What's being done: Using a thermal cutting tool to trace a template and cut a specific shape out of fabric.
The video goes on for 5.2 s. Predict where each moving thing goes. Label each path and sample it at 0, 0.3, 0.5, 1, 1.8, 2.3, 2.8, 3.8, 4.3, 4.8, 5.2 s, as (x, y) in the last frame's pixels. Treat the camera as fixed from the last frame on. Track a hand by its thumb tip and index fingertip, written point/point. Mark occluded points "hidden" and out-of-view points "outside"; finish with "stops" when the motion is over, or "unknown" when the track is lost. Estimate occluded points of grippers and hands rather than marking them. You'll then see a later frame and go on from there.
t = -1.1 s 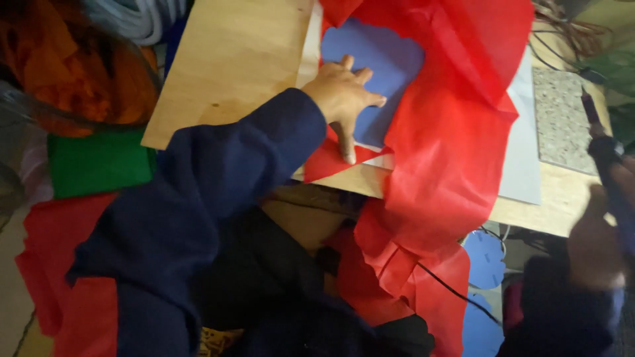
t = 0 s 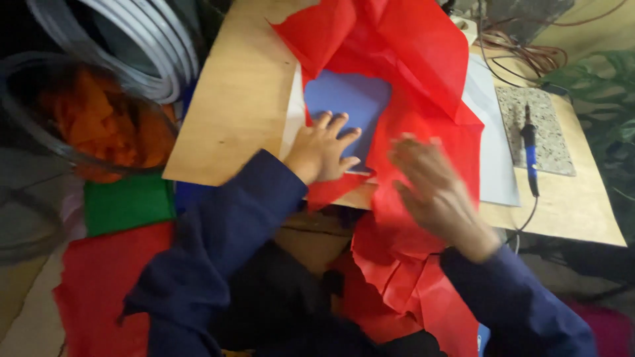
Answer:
blue petal-shaped template: (347, 113) (350, 132) (355, 133) (352, 130) (352, 130) (352, 130) (352, 130) (354, 131) (346, 151) (344, 164) (334, 167)
large red fabric sheet: (422, 114) (409, 110) (408, 111) (409, 109) (404, 109) (404, 105) (407, 105) (406, 108) (413, 124) (418, 130) (420, 130)
left hand: (356, 161)/(356, 134) (360, 182)/(356, 156) (339, 142)/(339, 144) (316, 86)/(323, 77) (310, 91)/(316, 68) (302, 88)/(313, 68) (315, 84)/(313, 70) (332, 143)/(332, 131) (329, 189)/(332, 167) (327, 196)/(334, 168) (300, 184)/(320, 174)
right hand: (399, 179)/(393, 151) (339, 122)/(329, 105) (333, 124)/(327, 109) (334, 124)/(326, 107) (332, 124)/(318, 107) (332, 123)/(317, 107) (331, 123)/(317, 107) (332, 127)/(324, 109) (326, 152)/(315, 127) (388, 175)/(385, 147) (416, 171)/(401, 145)

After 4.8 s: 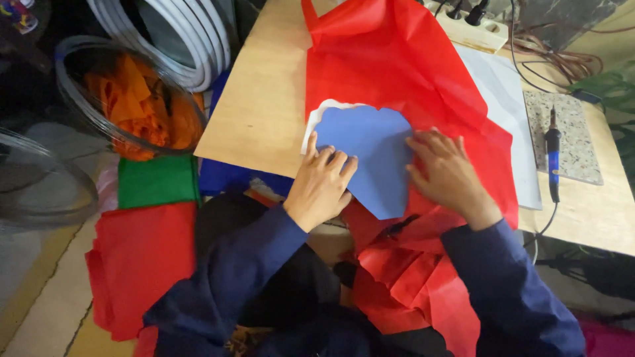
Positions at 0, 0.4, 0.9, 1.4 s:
blue petal-shaped template: (365, 157) (356, 159) (352, 168) (349, 175)
left hand: (347, 186)/(355, 159) (322, 173)/(341, 164) (329, 187)/(342, 174) (321, 199)/(335, 183)
right hand: (408, 170)/(406, 143) (436, 168)/(423, 142) (382, 110)/(376, 94) (388, 107)/(378, 91)

